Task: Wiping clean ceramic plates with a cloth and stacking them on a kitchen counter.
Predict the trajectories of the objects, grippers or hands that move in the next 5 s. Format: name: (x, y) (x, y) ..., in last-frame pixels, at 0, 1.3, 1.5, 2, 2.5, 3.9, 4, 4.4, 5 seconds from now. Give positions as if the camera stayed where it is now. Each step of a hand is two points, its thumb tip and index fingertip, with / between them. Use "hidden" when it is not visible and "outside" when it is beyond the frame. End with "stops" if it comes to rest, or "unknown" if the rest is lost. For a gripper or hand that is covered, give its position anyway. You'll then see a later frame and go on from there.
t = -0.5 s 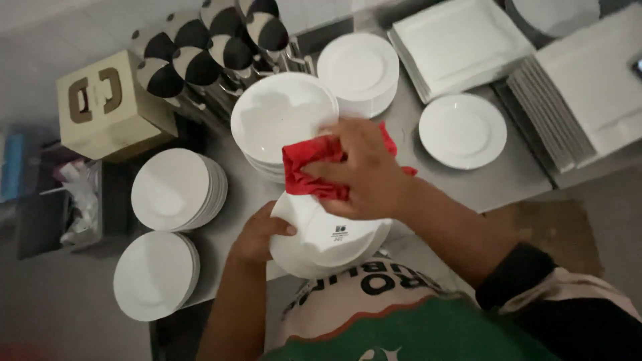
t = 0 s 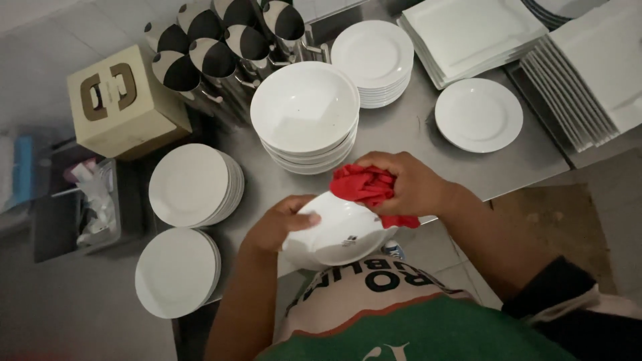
round white ceramic plate: (338, 227) (360, 192) (385, 195) (384, 194) (373, 202) (359, 183) (347, 178) (367, 181) (364, 198)
red cloth: (367, 189) (378, 127) (337, 162) (345, 155) (360, 144) (411, 241) (422, 227) (383, 155) (378, 168)
left hand: (328, 222)/(332, 201) (370, 210)/(334, 190) (373, 212)/(357, 179) (375, 211)/(361, 187) (369, 219)/(354, 191) (322, 226)/(327, 182) (318, 233)/(316, 188) (356, 237)/(356, 189) (345, 242)/(348, 202)
right hand: (362, 210)/(351, 167) (373, 147)/(368, 124) (336, 183)/(327, 165) (346, 179)/(336, 157) (354, 170)/(349, 146) (416, 242)/(406, 229) (416, 236)/(409, 209) (369, 154)/(367, 116) (370, 161)/(362, 131)

